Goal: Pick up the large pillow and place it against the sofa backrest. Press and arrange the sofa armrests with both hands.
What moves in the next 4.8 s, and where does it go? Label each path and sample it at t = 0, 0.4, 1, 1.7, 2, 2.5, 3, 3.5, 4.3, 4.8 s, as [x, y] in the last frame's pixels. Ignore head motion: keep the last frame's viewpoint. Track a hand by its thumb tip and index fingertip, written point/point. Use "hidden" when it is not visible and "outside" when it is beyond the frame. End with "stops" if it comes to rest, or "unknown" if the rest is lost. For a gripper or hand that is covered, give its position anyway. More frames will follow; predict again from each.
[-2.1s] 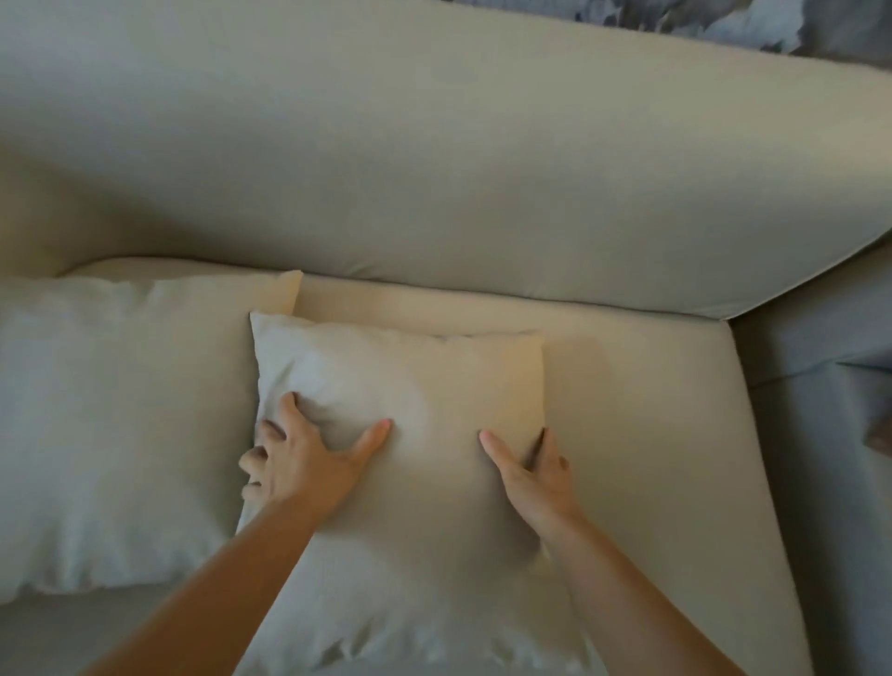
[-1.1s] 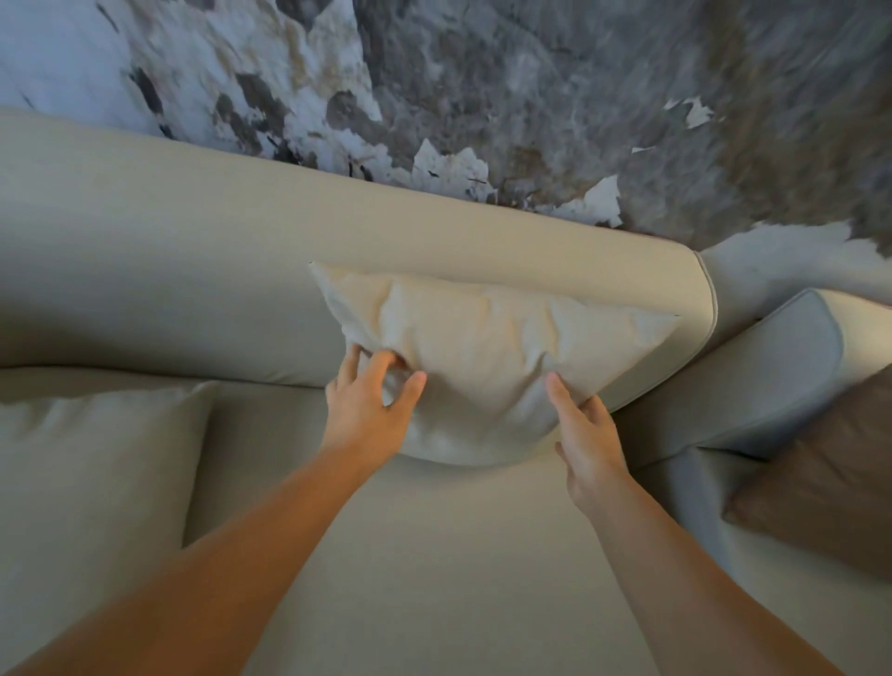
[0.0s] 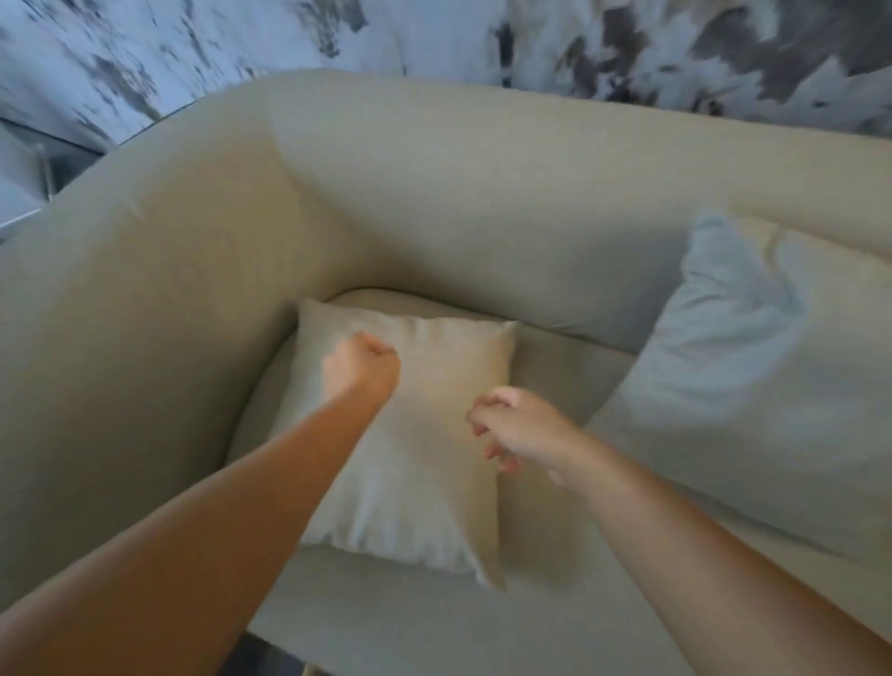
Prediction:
large cream pillow: [401, 435] [398, 445] [459, 276] [485, 254] stops
curved cream sofa section: [571, 369] [571, 369] [571, 369] [571, 369] [571, 369] [446, 467] [451, 425] [484, 422] [393, 267] [346, 299]
left hand: [383, 353]/[384, 356] [350, 382]/[313, 373] [361, 274]/[345, 230] [32, 408]/[33, 358] outside outside [25, 376]/outside [50, 335]/[17, 275] [27, 215]/[37, 239] [34, 231]/[46, 252]
right hand: [467, 416]/[465, 411] [437, 368]/[498, 387] [481, 280]/[525, 277] [339, 459]/[377, 416] [210, 590]/[291, 575] [59, 532]/[50, 564] [106, 459]/[81, 478] [20, 463]/[32, 456] [54, 195]/[75, 200] [38, 214]/[77, 233]

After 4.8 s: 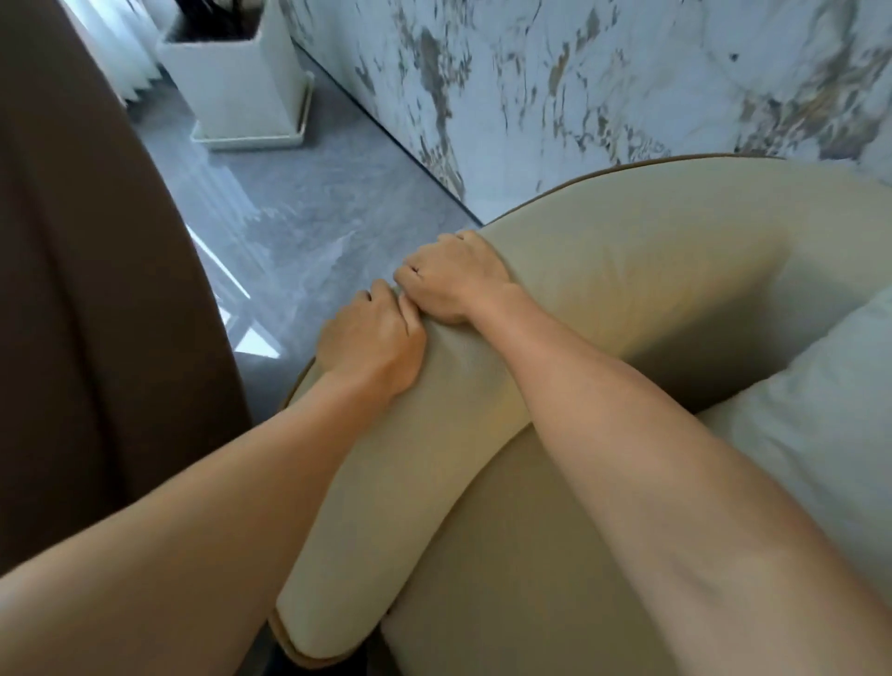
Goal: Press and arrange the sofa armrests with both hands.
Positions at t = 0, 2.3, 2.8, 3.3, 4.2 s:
curved cream sofa section: [585, 418] hidden outside outside outside

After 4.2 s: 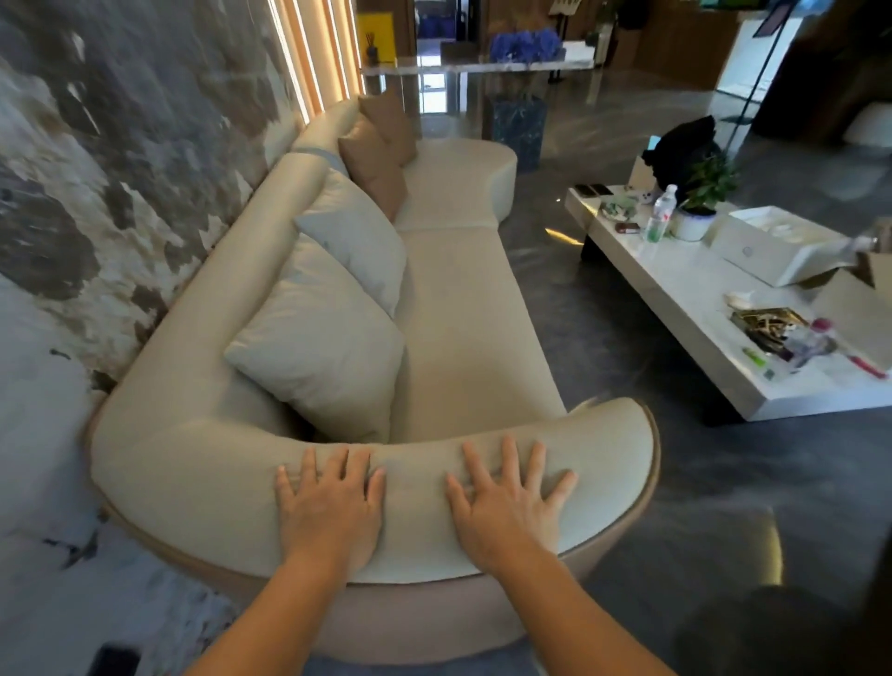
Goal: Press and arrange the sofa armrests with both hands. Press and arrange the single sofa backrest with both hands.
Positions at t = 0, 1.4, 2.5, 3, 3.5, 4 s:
curved cream sofa section: [411, 348] outside stops

